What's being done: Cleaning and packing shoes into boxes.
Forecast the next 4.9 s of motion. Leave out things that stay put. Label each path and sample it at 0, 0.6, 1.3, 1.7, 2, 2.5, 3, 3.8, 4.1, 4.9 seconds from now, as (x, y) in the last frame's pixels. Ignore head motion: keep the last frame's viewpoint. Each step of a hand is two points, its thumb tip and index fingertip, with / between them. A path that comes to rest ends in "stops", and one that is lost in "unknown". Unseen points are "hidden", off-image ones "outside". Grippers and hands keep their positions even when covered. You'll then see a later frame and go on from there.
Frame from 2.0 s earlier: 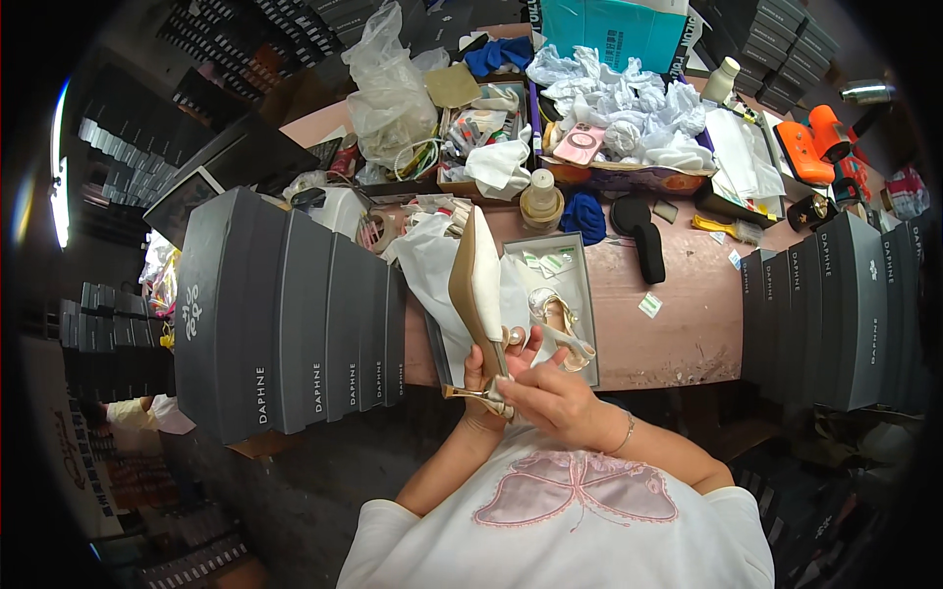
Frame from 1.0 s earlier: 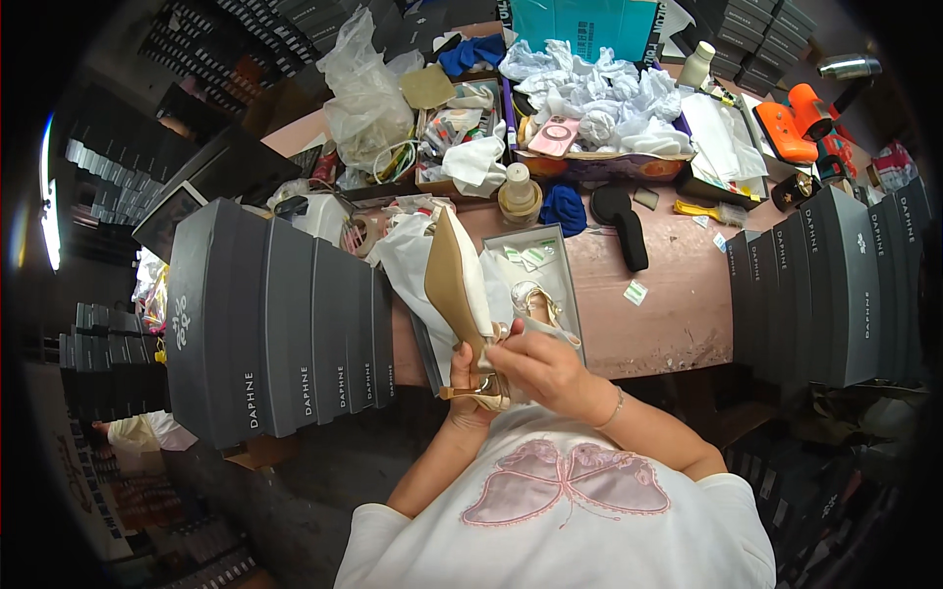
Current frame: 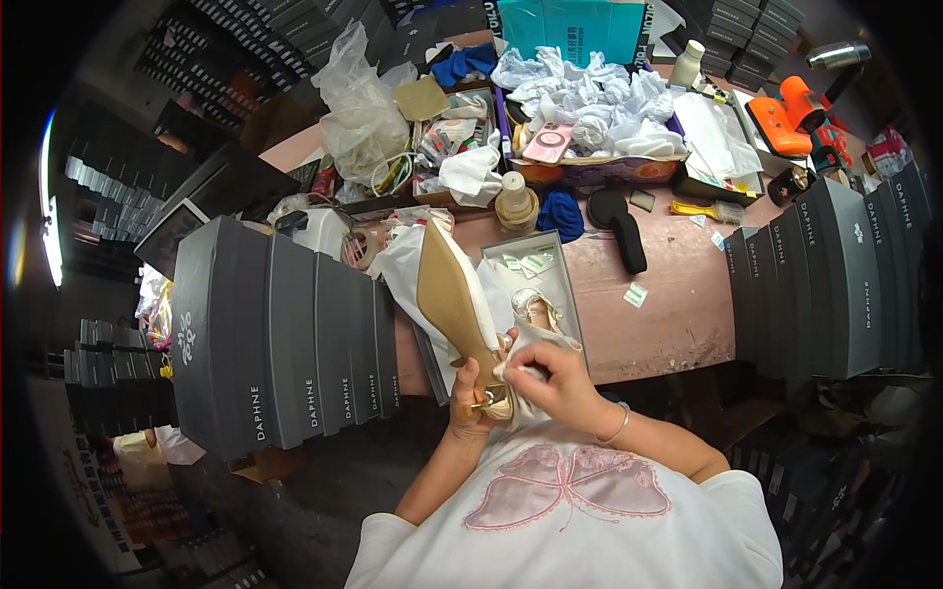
white slingback shoe with gold heel: (457, 311) (454, 305) (465, 300) (474, 302) (480, 303) (480, 297) (464, 293) (465, 306) (454, 298) (448, 278)
small off-white cleaning cloth: (502, 368) (491, 351) (515, 378) (499, 355) (509, 364) (499, 349) (497, 383) (539, 357) (587, 332) (674, 280)
black sponge: (629, 244) (629, 244) (629, 244) (629, 244) (629, 244) (629, 244) (629, 244) (629, 244) (629, 244) (613, 225)
left hand: (466, 362)/(492, 333) (465, 353)/(489, 331) (464, 346)/(496, 327) (472, 345)/(515, 326) (477, 344)/(518, 329) (472, 344)/(516, 326) (459, 339)/(496, 314) (455, 319)/(487, 313) (461, 323)/(487, 319) (447, 302)/(493, 292)
right hand: (510, 375)/(512, 372) (505, 364)/(506, 357) (523, 383)/(517, 370) (512, 367)/(511, 357) (526, 388)/(513, 370) (524, 374)/(510, 356) (516, 405)/(499, 384) (546, 382)/(533, 363) (531, 394)/(512, 373) (609, 244)/(615, 222)

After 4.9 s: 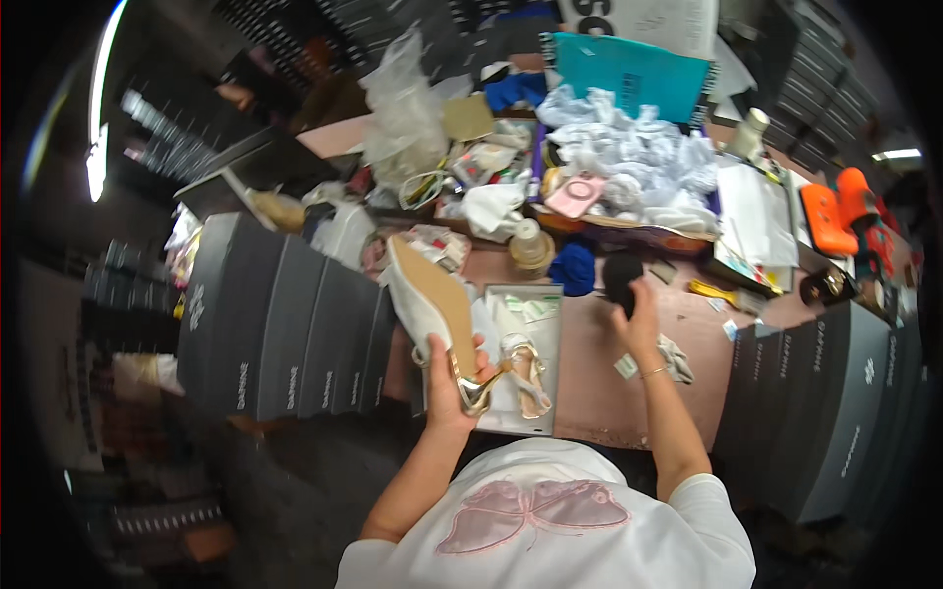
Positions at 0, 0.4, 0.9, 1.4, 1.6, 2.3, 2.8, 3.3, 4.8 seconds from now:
white slingback shoe with gold heel: (435, 314) (419, 312) (437, 312) (428, 308) (439, 322) (440, 362) (462, 365) (477, 371) hidden
white slingback shoe with gold heel: (525, 374) (525, 374) (525, 374) (525, 374) (525, 374) (531, 356) (539, 368) (528, 380) (608, 350)
black sponge: (623, 292) (544, 376) (455, 410) (501, 410) (482, 410) (637, 352) stops
left hand: (427, 336)/(475, 337) (428, 336)/(461, 321) (411, 329)/(467, 323) (405, 329)/(452, 325) (408, 340)/(458, 336) (422, 379)/(456, 379) (438, 371)/(485, 378) (462, 373)/(504, 386) (480, 334)/(477, 298)
right hand: (617, 307)/(629, 287) (554, 380)/(546, 345) (490, 418)/(463, 402) (500, 434)/(484, 406) (504, 426)/(489, 402) (530, 389)/(532, 351) (552, 416)/(532, 391) (545, 409)/(514, 391) (599, 420)/(631, 377)

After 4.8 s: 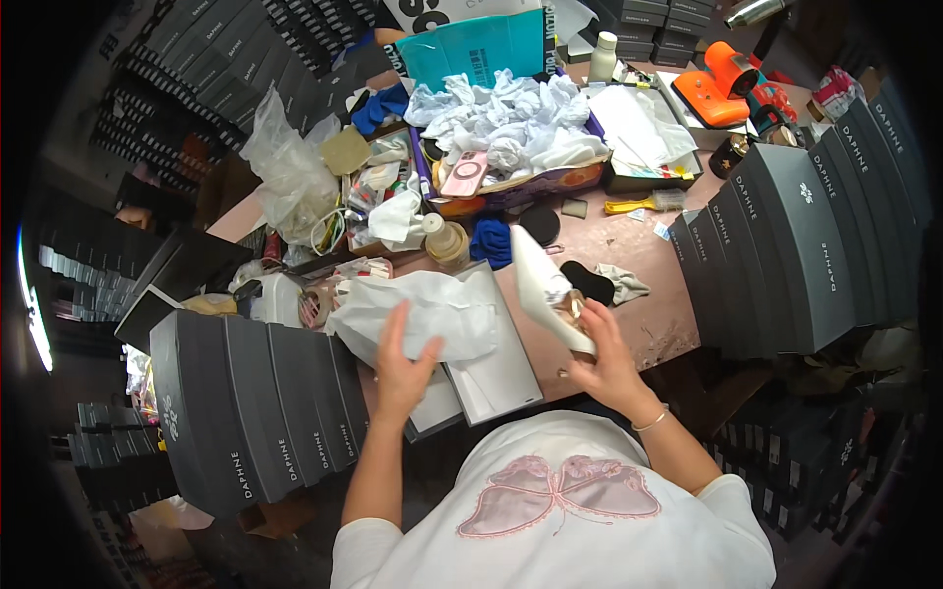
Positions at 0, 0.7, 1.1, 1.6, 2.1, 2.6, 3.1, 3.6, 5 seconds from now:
white slingback shoe with gold heel: hidden (392, 383) (392, 383) (392, 383) (392, 383) (392, 383) (392, 383) (392, 383) (548, 351)
white slingback shoe with gold heel: (548, 294) (483, 359) (465, 398) (504, 360) (614, 332) (561, 383) (536, 380) hidden hidden
white shoe dust bag: (435, 314) (435, 314) (435, 314) (435, 314) (419, 291) (414, 323) (462, 361) (615, 346) (622, 320)
white shoe dust bag: hidden (359, 344) (359, 344) (359, 344) (359, 344) (359, 344) (359, 344) (359, 344) (385, 343)
left hand: (426, 334)/(409, 304) (472, 368)/(514, 336) (453, 388)/(497, 372) (483, 411)/(485, 383) (473, 317)/(467, 310) (456, 331)/(463, 332) (479, 386)/(479, 369) (623, 459)/(651, 439) (390, 299)/(374, 277)
right hand: (573, 361)/(581, 308) (537, 431)/(530, 414) (499, 466)/(491, 443) (527, 428)/(530, 372) (652, 355)/(622, 348) (614, 396)/(577, 400) (547, 363)/(524, 370) (597, 342)/(580, 333) (569, 413)/(560, 348)

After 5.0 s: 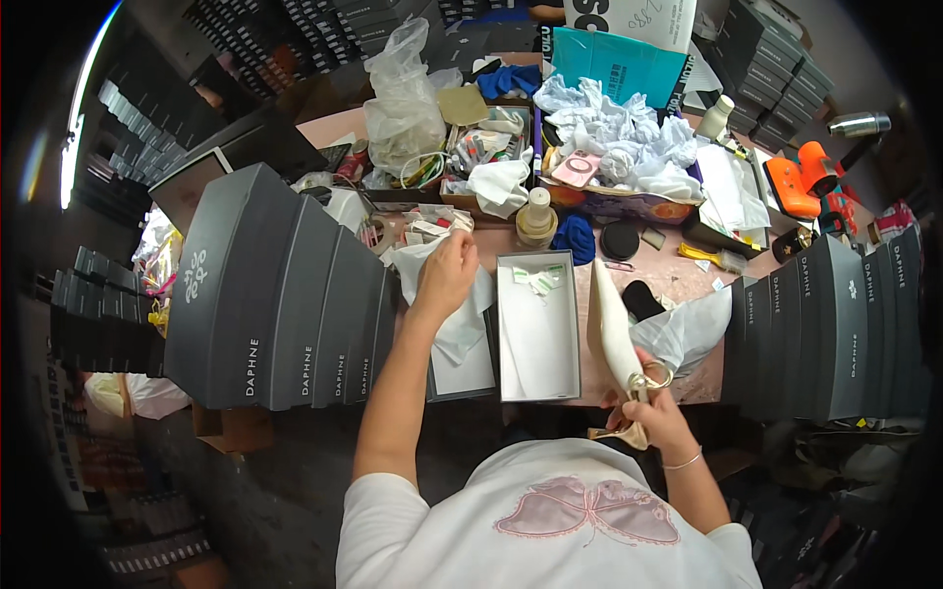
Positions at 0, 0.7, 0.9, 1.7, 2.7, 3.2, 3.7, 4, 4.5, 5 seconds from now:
white slingback shoe with gold heel: (616, 346) (542, 360) (553, 322) (568, 367) hidden hidden hidden hidden hidden hidden
white shoe dust bag: (446, 294) (533, 289) (467, 361) (519, 315) (541, 374) (476, 358) (667, 337) (621, 300) (585, 326) (537, 319)
white tissue paper sheet: (538, 342) (538, 342) (538, 342) (538, 342) (538, 342) (538, 342) (538, 342) (537, 342) (543, 331) (512, 314)
left hand: (471, 253)/(461, 227) (497, 336)/(496, 320) (449, 345)/(456, 316) (475, 337)/(476, 320) (619, 441)/(634, 423) (494, 360)/(496, 346) (591, 397)/(594, 370) (536, 346)/(539, 320) (553, 345)/(544, 340) (490, 306)/(490, 284)
right hand: (620, 408)/(625, 348) (576, 414)/(559, 361) (569, 375)/(571, 327) (601, 373)/(578, 373) (595, 328)/(566, 322) (542, 358)/(506, 355) (684, 346)/(676, 330) (637, 335)/(637, 313) (621, 372)/(610, 348) (522, 375)/(530, 339)

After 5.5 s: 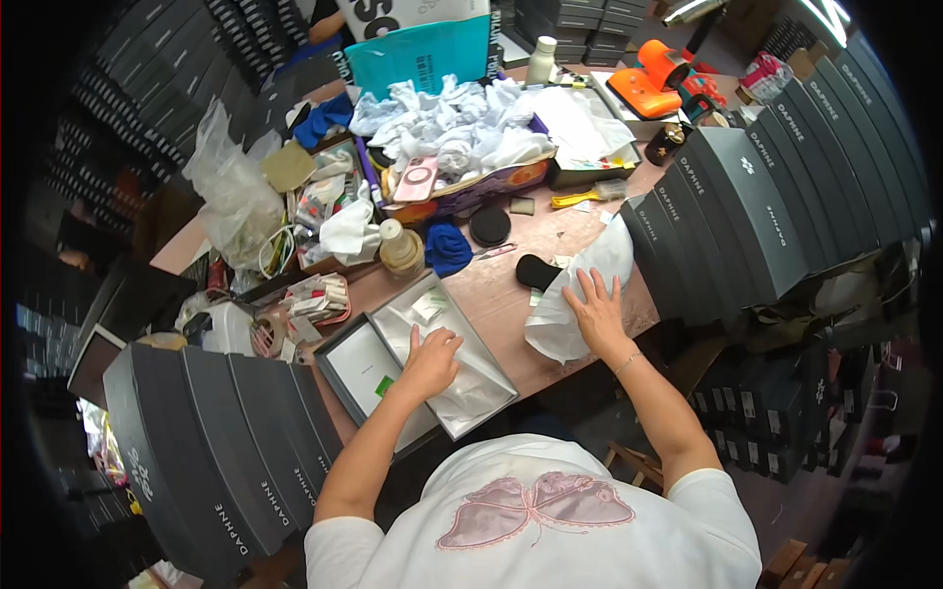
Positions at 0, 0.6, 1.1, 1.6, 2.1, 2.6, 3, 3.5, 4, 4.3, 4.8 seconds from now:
white shoe dust bag: (581, 299) (542, 311) (461, 299) (435, 348) (451, 353) hidden hidden hidden hidden hidden hidden
grey shoebox base: (442, 355) (442, 355) (442, 355) (442, 355) (442, 355) (445, 361) (439, 367) (438, 370) (661, 241) (766, 198) (763, 200)
grey DAPHNE shoebox lid: (371, 380) (371, 380) (371, 380) (382, 386) (390, 370) (441, 357) (436, 361) (434, 363) (665, 235) (800, 195) (797, 189)
grey shoebox base: (184, 464) (184, 464) (184, 464) (184, 464) (184, 464) (184, 464) (184, 464) (184, 464) (184, 464) (184, 464) (210, 453)
grey shoebox lid with white lettering: (137, 464) (137, 464) (137, 464) (137, 464) (137, 464) (137, 464) (137, 464) (137, 464) (137, 464) (137, 464) (159, 452)
left hand: (455, 357)/(460, 345) (557, 325)/(572, 326) (442, 306)/(447, 294) (438, 411)/(433, 413) (393, 460)/(393, 451) (425, 399)/(426, 391) (441, 385)/(419, 379) (441, 393)/(407, 389) (586, 377)/(569, 314) (595, 448)/(572, 403) (178, 536)/(159, 499)
right hand: (583, 310)/(571, 287) (580, 420)/(554, 416) (488, 360)/(487, 306) (464, 361)/(458, 328) (475, 360)/(472, 323) (462, 346)/(469, 328) (458, 348)/(465, 338) (463, 364)/(473, 356) (734, 295)/(717, 236) (824, 232)/(822, 196) (309, 479)/(265, 408)

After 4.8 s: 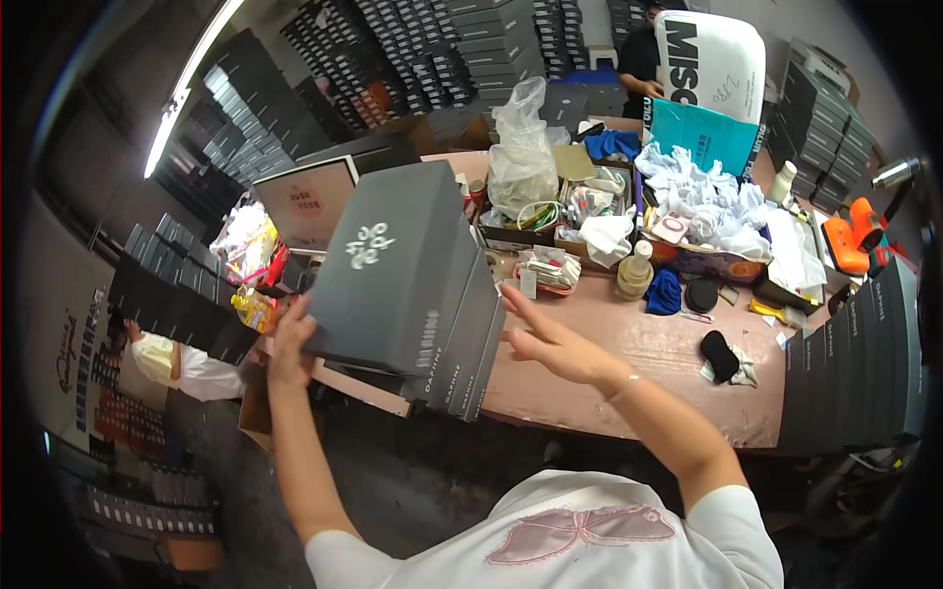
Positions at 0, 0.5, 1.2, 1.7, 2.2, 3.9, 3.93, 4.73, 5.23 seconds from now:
grey shoebox base: (439, 287) (624, 393) (661, 350) stops
grey shoebox lid with white lettering: (376, 261) (626, 384) (564, 357) (565, 378) stops
white slingback shoe with gold heel: hidden hidden hidden hidden hidden (657, 371) (644, 374) (578, 390) (588, 409)
white shoe dust bag: hidden hidden (633, 383) (627, 387) (620, 346) (550, 324) stops
crumpled paper shoe stuffing: hidden hidden hidden hidden hidden (654, 379) (643, 384) (628, 386) (632, 369)
left hand: (309, 328)/(316, 296) (593, 406)/(595, 405) (549, 367)/(540, 342) (598, 391)/(581, 361) (591, 391)/(589, 367) (588, 381)/(596, 356) (601, 382)/(612, 361) (583, 415)/(577, 385) (565, 348)/(578, 354)
right hand: (510, 355)/(507, 292) (646, 414)/(654, 407) (646, 404)/(648, 393) (633, 395)/(637, 382) (632, 359)/(632, 359) (687, 348)/(689, 343) (674, 349)/(676, 344) (608, 387)/(612, 376) (559, 395)/(571, 396)

